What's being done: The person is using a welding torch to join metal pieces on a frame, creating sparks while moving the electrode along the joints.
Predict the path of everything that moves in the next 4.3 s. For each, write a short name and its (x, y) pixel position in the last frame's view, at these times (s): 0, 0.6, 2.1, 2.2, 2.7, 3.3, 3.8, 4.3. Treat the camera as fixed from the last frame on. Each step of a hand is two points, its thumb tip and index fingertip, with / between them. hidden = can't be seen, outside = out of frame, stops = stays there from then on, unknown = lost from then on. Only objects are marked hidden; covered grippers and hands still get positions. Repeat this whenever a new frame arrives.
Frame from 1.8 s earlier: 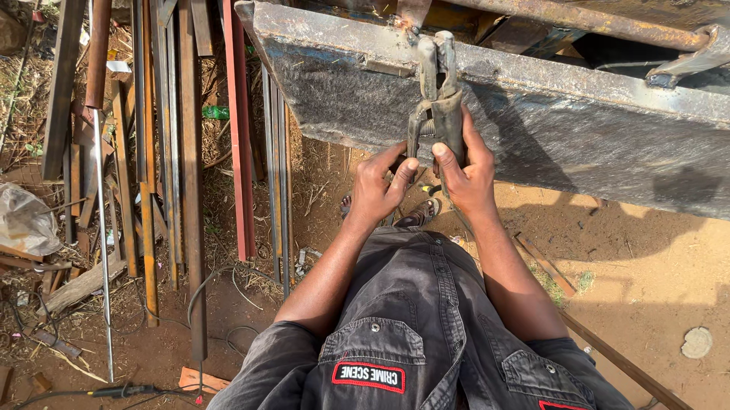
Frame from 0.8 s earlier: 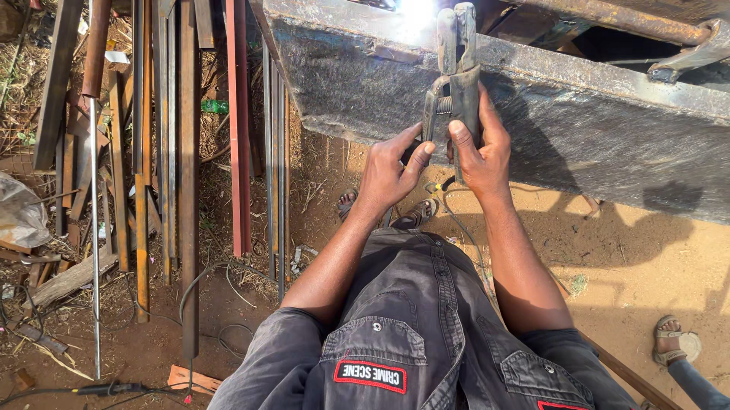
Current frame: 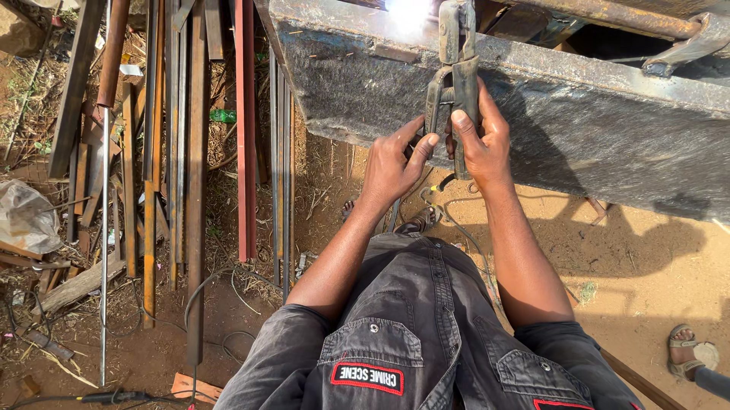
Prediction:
worn grey welding electrode holder: (459, 71) (457, 62) (463, 54) (464, 55) (468, 52) (471, 54) stops
left hand: (436, 138)/(421, 116) (432, 132)/(420, 112) (436, 122)/(429, 105) (436, 122)/(427, 105) (440, 121)/(429, 104) (443, 122)/(435, 106) stops
right hand: (454, 110)/(472, 74) (452, 108)/(476, 68) (456, 101)/(482, 65) (455, 100)/(482, 61) (460, 97)/(484, 59) (462, 99)/(486, 62) stops

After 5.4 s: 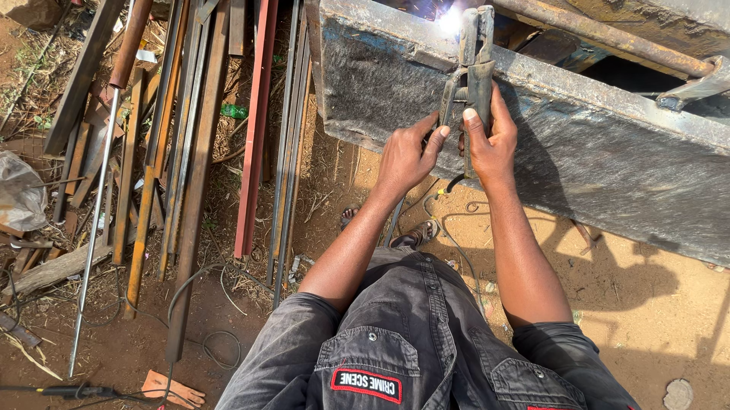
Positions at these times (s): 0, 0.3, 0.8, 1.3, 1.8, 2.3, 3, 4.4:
worn grey welding electrode holder: (474, 69) (476, 70) (478, 69) (476, 75) (477, 74) (476, 75) (476, 78) (462, 80)

